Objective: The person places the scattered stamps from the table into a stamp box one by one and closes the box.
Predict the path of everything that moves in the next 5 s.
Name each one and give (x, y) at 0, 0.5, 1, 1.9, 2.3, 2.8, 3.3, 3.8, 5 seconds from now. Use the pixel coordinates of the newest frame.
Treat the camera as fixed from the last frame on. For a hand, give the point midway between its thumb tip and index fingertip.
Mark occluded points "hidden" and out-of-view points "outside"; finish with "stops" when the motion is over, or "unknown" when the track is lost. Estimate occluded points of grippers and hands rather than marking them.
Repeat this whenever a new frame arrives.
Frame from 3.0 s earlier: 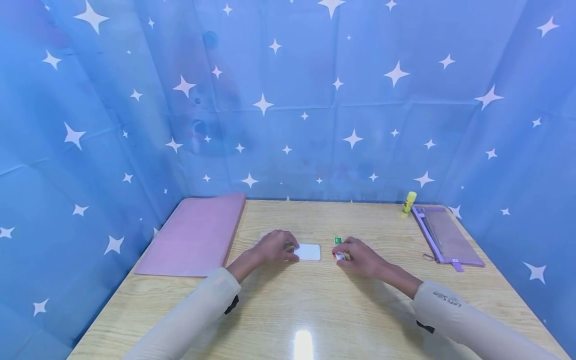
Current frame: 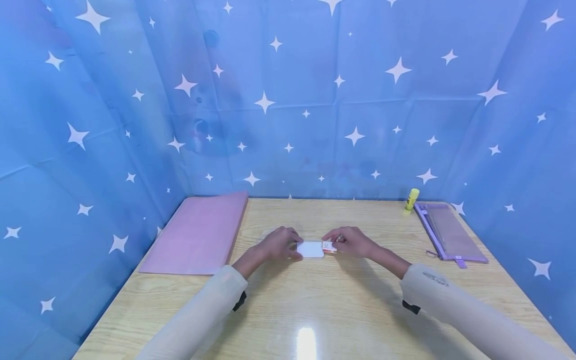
red and white stamp: (328, 247) (315, 246) (305, 249) stops
right hand: (336, 242) (323, 241) (316, 244) (314, 245) (314, 245) (314, 245) (313, 245) (318, 240) (347, 233)

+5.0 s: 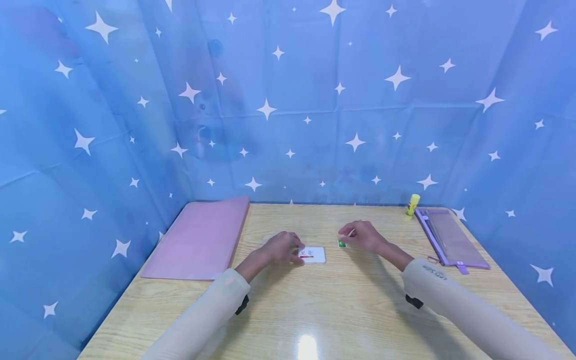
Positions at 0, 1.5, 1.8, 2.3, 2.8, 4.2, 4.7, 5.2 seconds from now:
green stamp: (342, 244) (342, 244) (342, 244) (339, 244) (339, 243) (329, 244) (321, 249) (320, 253)
right hand: (348, 237) (348, 246) (347, 246) (346, 245) (345, 245) (337, 241) (329, 247) (327, 250)

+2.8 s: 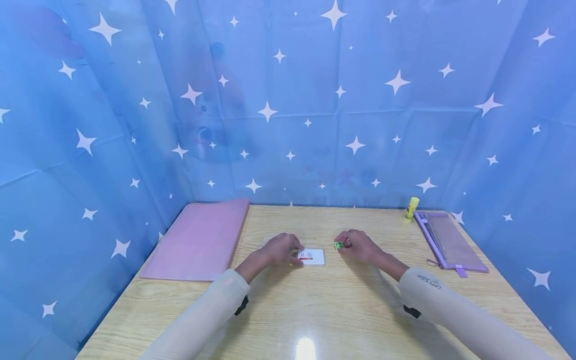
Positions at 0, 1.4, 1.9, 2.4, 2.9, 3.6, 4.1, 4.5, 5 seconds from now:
green stamp: (338, 245) (328, 246) (321, 251) (319, 255) stops
left hand: (310, 258) (310, 258) (310, 258) (310, 258) (310, 257) (310, 258) (310, 258) (309, 257) (300, 250)
right hand: (345, 247) (337, 243) (329, 249) (326, 252) (327, 253) (326, 254) (327, 254) (327, 251) (320, 247)

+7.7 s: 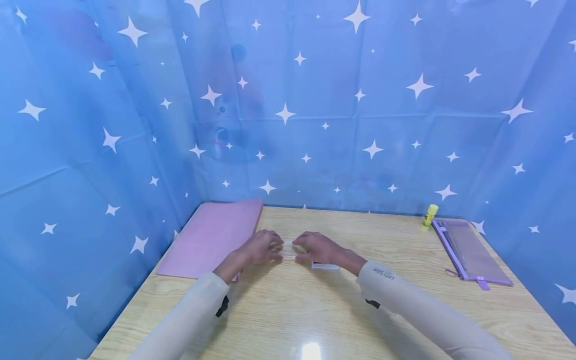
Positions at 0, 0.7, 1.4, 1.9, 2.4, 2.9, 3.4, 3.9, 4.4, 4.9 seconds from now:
clear plastic box lid: (287, 250) (305, 245) (319, 249) (325, 256) (326, 260) stops
left hand: (290, 251) (306, 247) (321, 253) (326, 257) (327, 260) stops
right hand: (301, 251) (318, 247) (334, 253) (340, 259) (340, 262) stops

